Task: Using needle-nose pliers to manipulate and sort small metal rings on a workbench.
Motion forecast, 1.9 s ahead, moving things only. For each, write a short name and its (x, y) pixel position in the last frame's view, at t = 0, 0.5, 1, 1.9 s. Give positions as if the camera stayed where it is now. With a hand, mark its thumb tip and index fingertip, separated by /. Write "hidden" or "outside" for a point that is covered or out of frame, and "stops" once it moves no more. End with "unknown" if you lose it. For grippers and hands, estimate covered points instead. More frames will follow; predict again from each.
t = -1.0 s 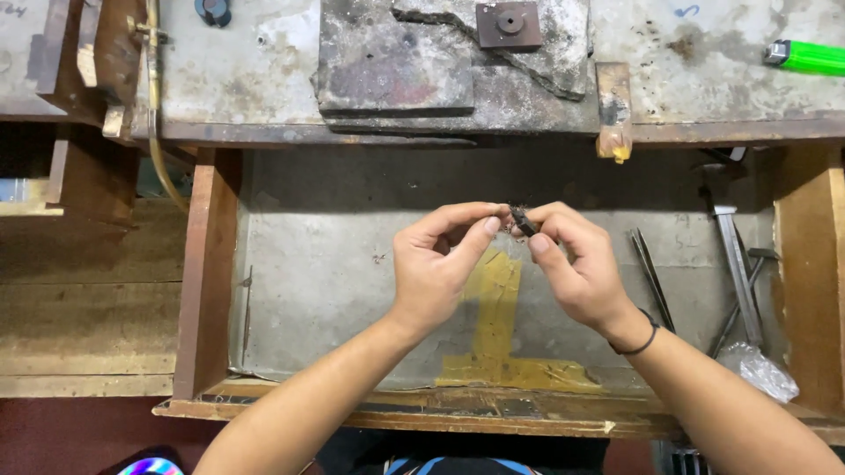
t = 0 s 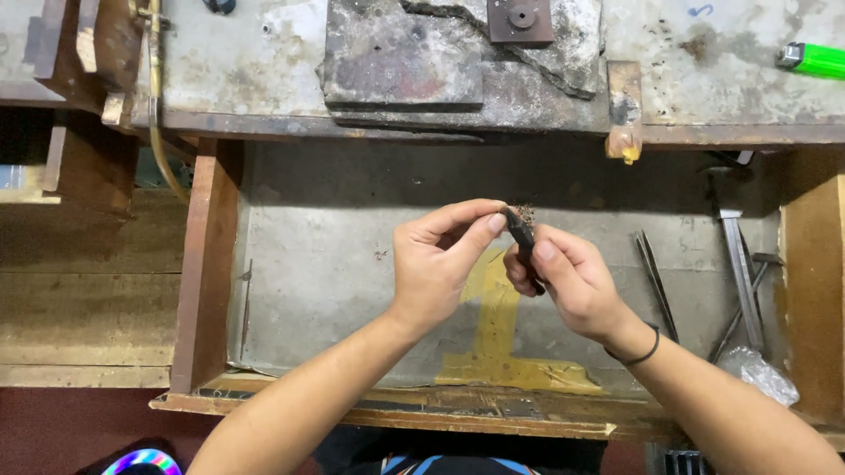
left hand: (501, 217)/(500, 201) (504, 225)/(501, 207) (514, 230)/(514, 215) (509, 227)/(513, 214)

